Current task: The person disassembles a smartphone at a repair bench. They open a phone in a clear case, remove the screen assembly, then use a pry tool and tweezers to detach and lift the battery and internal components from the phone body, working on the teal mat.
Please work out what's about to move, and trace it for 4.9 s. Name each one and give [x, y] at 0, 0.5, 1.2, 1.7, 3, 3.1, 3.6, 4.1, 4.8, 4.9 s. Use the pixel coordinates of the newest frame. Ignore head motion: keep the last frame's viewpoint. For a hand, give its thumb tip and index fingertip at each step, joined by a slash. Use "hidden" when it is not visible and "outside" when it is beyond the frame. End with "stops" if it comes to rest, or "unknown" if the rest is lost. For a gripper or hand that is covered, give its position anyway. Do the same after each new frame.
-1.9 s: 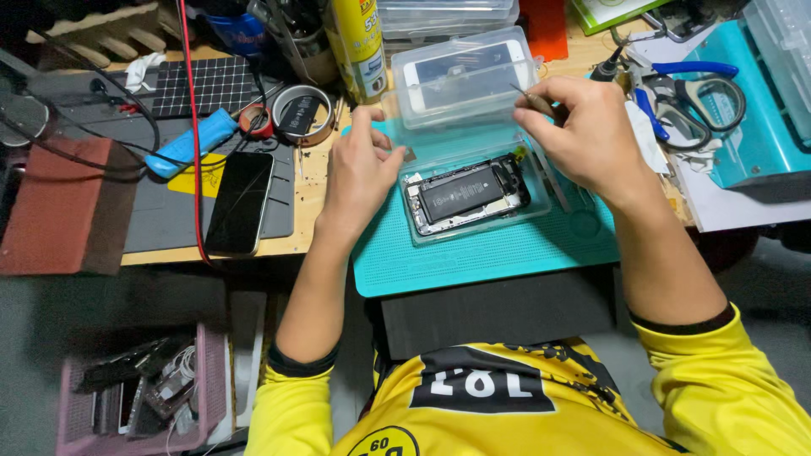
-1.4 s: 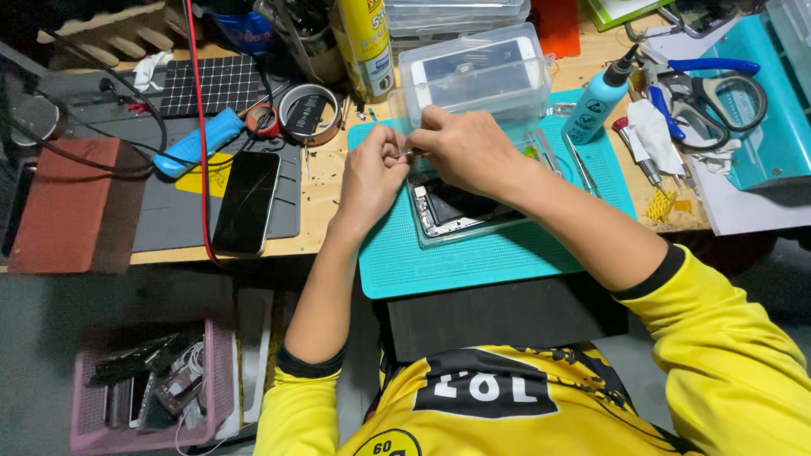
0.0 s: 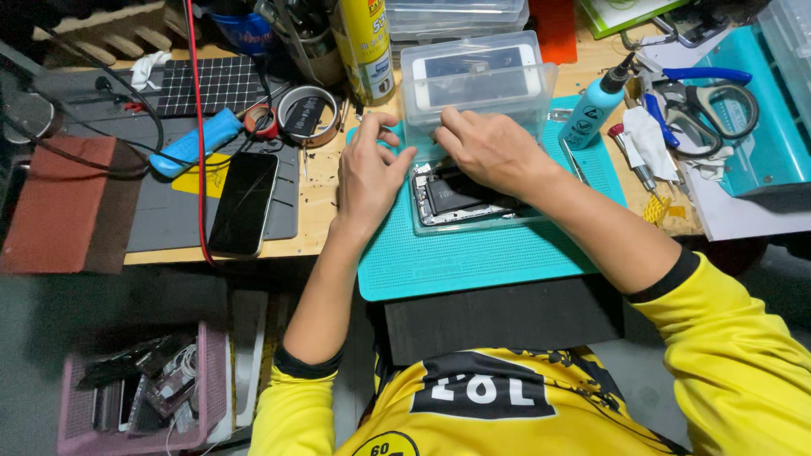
clear plastic hinged case: [482, 203] [482, 203] [482, 203] [482, 203] [482, 203] [482, 203] [484, 183] stops
opened phone body with black battery: [471, 198] [471, 198] [471, 198] [471, 198] [471, 198] [471, 198] [471, 198] [482, 188] stops
small precision screwdriver: hidden hidden [484, 140] [478, 140] [523, 114] [532, 103] [567, 62] [523, 156] [514, 177] [513, 178]
left hand: [415, 150]/[394, 123] [426, 153]/[423, 133] [440, 147]/[434, 146] [442, 147]/[437, 145] [465, 170]/[462, 164] [435, 131]/[430, 107] [421, 108]/[413, 72] [460, 217]/[434, 206] [476, 231]/[458, 191] [487, 227]/[466, 181]
right hand: [442, 141]/[436, 130] [443, 141]/[443, 132] [475, 151]/[475, 132] [477, 141]/[479, 139] [516, 120]/[519, 109] [524, 108]/[527, 99] [562, 73]/[564, 63] [513, 206]/[506, 156] [499, 224]/[502, 173] [501, 224]/[502, 171]

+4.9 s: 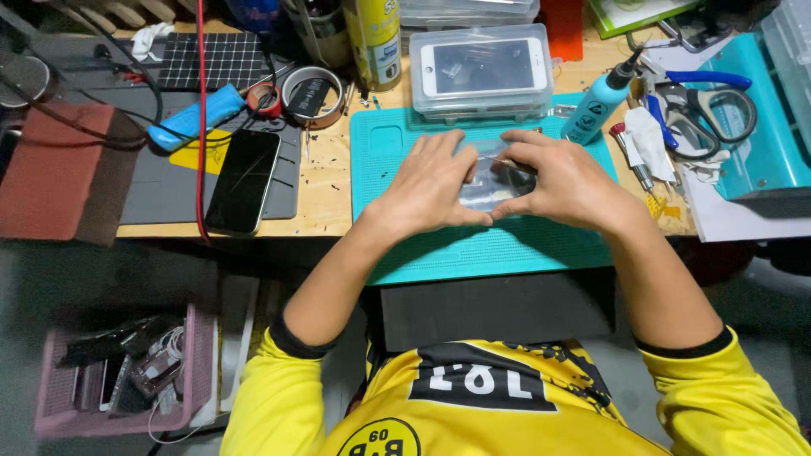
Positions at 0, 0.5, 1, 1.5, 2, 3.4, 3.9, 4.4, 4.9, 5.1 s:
clear plastic hinged case: [488, 176] [395, 165] [352, 148] [337, 154] stops
opened phone body with black battery: [485, 177] [396, 162] [355, 146] [336, 156] stops
clear plastic hinged case: [480, 68] [480, 68] [480, 68] [481, 69] [478, 122] [488, 131] [481, 173] [488, 188] [490, 197] [491, 196]
gold iPhone with white front: [483, 67] [483, 67] [483, 67] [487, 68] [484, 120] [486, 132] [478, 172] [485, 188] [488, 193] [492, 192]
small precision screwdriver: [512, 174] [537, 134] [544, 138] [548, 140] [583, 116] [542, 158] [493, 225] [532, 173] [493, 72] [523, 74]
left hand: [484, 221]/[466, 174] [399, 204]/[381, 156] [364, 180]/[355, 127] [477, 124]/[479, 25] [474, 171]/[473, 62] [421, 143]/[397, 92] [453, 203]/[430, 137] [443, 221]/[422, 131] [448, 196]/[444, 161] [467, 217]/[468, 174]
right hand: [498, 219]/[501, 166] [497, 160]/[510, 123] [510, 150]/[525, 120] [540, 140]/[533, 138] [564, 113]/[559, 109] [510, 162]/[520, 131] [486, 214]/[495, 194] [525, 157]/[508, 135] [488, 80]/[484, 61] [514, 86]/[512, 65]

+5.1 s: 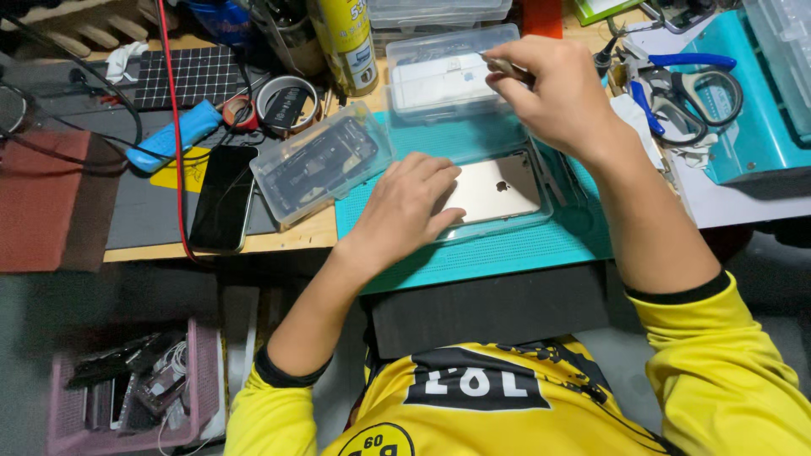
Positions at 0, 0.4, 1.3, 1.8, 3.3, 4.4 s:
gold iPhone with white front: [480, 190] [482, 191] [477, 193] [477, 193] [484, 190] [472, 152]
small precision screwdriver: [504, 67] [527, 124] [512, 141] [479, 147] [557, 119] [582, 102]
left hand: [458, 216]/[455, 173] [459, 233]/[459, 188] [422, 168]/[416, 148] [418, 162]/[416, 159] [454, 230]/[457, 190] [448, 163]/[436, 155]
right hand: [496, 80]/[493, 59] [518, 133]/[519, 120] [522, 148]/[505, 138] [485, 155]/[472, 142] [547, 120]/[545, 102] [573, 109]/[578, 92]

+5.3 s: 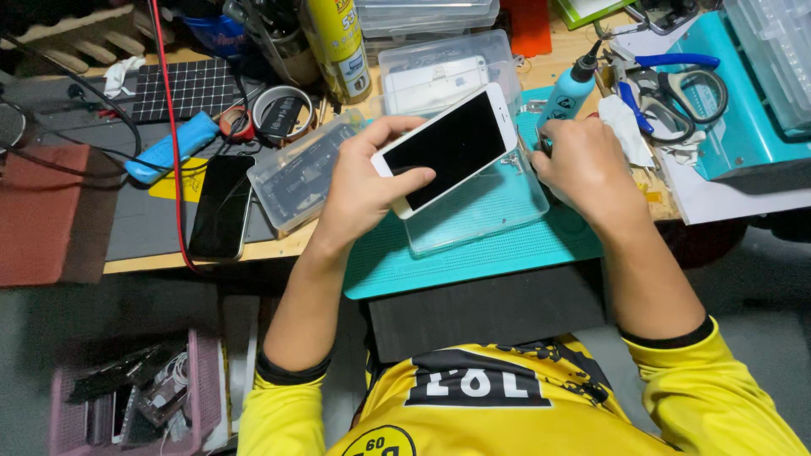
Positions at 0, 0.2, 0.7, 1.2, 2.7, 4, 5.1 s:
gold iPhone with white front: [446, 149] [438, 153] [434, 155] [438, 162] [457, 166] [474, 170] [479, 174]
small precision screwdriver: [547, 147] [550, 175] stops
blue squeeze bottle with black nozzle: [566, 96] [566, 96] [570, 41] [561, 46] stops
small flat metal pry tool: hidden hidden hidden hidden [529, 118] [492, 148] [483, 153]
left hand: [430, 174]/[426, 128] [414, 147]/[404, 110] [434, 143]/[421, 124] [445, 148]/[432, 128] [465, 151]/[454, 130] [487, 158]/[484, 137] [529, 182]/[457, 108]
right hand: [533, 154]/[549, 146] [545, 132]/[575, 137] [557, 41]/[589, 22] [569, 84]/[566, 69] [535, 128]/[538, 116] [509, 144]/[505, 133] [488, 161]/[500, 149]

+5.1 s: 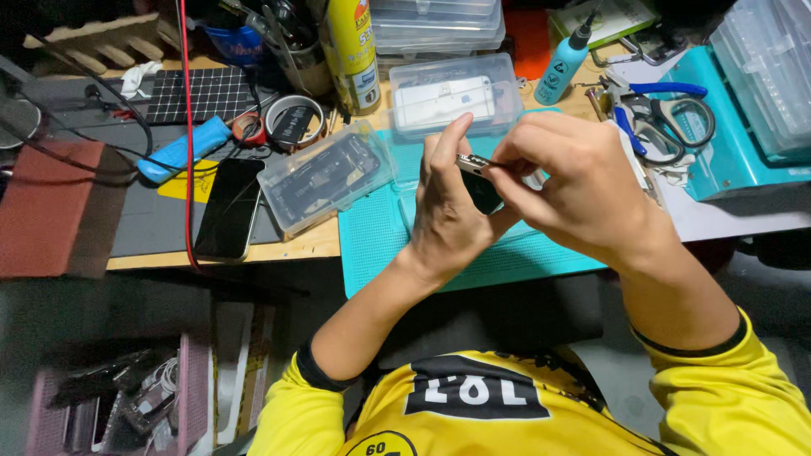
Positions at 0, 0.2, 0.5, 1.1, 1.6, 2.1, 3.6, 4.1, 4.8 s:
gold iPhone with white front: [482, 185] [471, 183] [457, 180] [441, 176] [442, 176] [447, 179] [461, 181] [460, 178] [456, 186]
small flat metal pry tool: [487, 165] [480, 160] [497, 126] [456, 154] [457, 153] [457, 153] [471, 150] [465, 150] [465, 157]
left hand: [528, 195]/[463, 121] [537, 196]/[448, 110] [479, 159]/[456, 128] [433, 151]/[427, 129] [434, 150]/[428, 132] [439, 153]/[432, 137] [449, 161]/[445, 145] [439, 152]/[443, 115] [450, 156]/[443, 147]
right hand: [491, 172]/[503, 162] [492, 167]/[504, 158] [503, 130]/[513, 129] [463, 160]/[468, 155] [465, 160]/[470, 154] [466, 161]/[469, 156] [476, 157]/[479, 150] [474, 156]/[481, 151] [469, 167]/[474, 162]

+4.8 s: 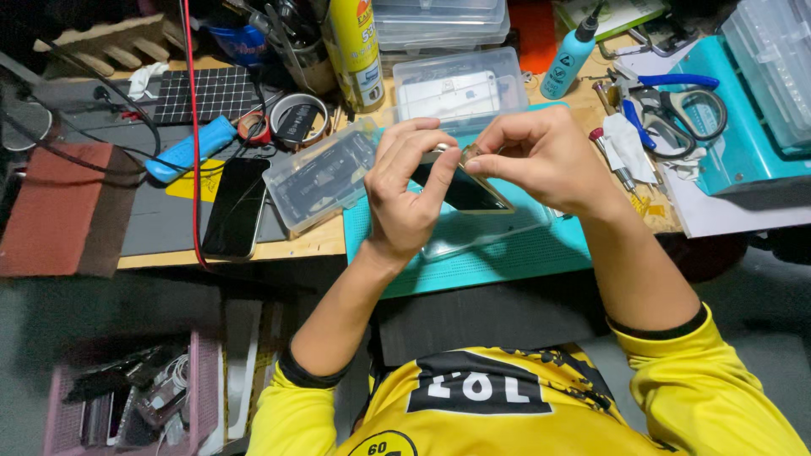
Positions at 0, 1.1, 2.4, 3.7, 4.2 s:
small flat metal pry tool: [470, 153] [482, 173] [466, 150] [468, 163] [477, 157]
left hand: [454, 152]/[448, 144] [432, 134]/[437, 131] [461, 219]/[437, 104] [462, 195]/[442, 111] [472, 187]/[454, 106]
right hand: [474, 164]/[479, 158] [486, 185]/[492, 179] [469, 162]/[476, 167] [469, 177]/[473, 175] [477, 165]/[485, 166]

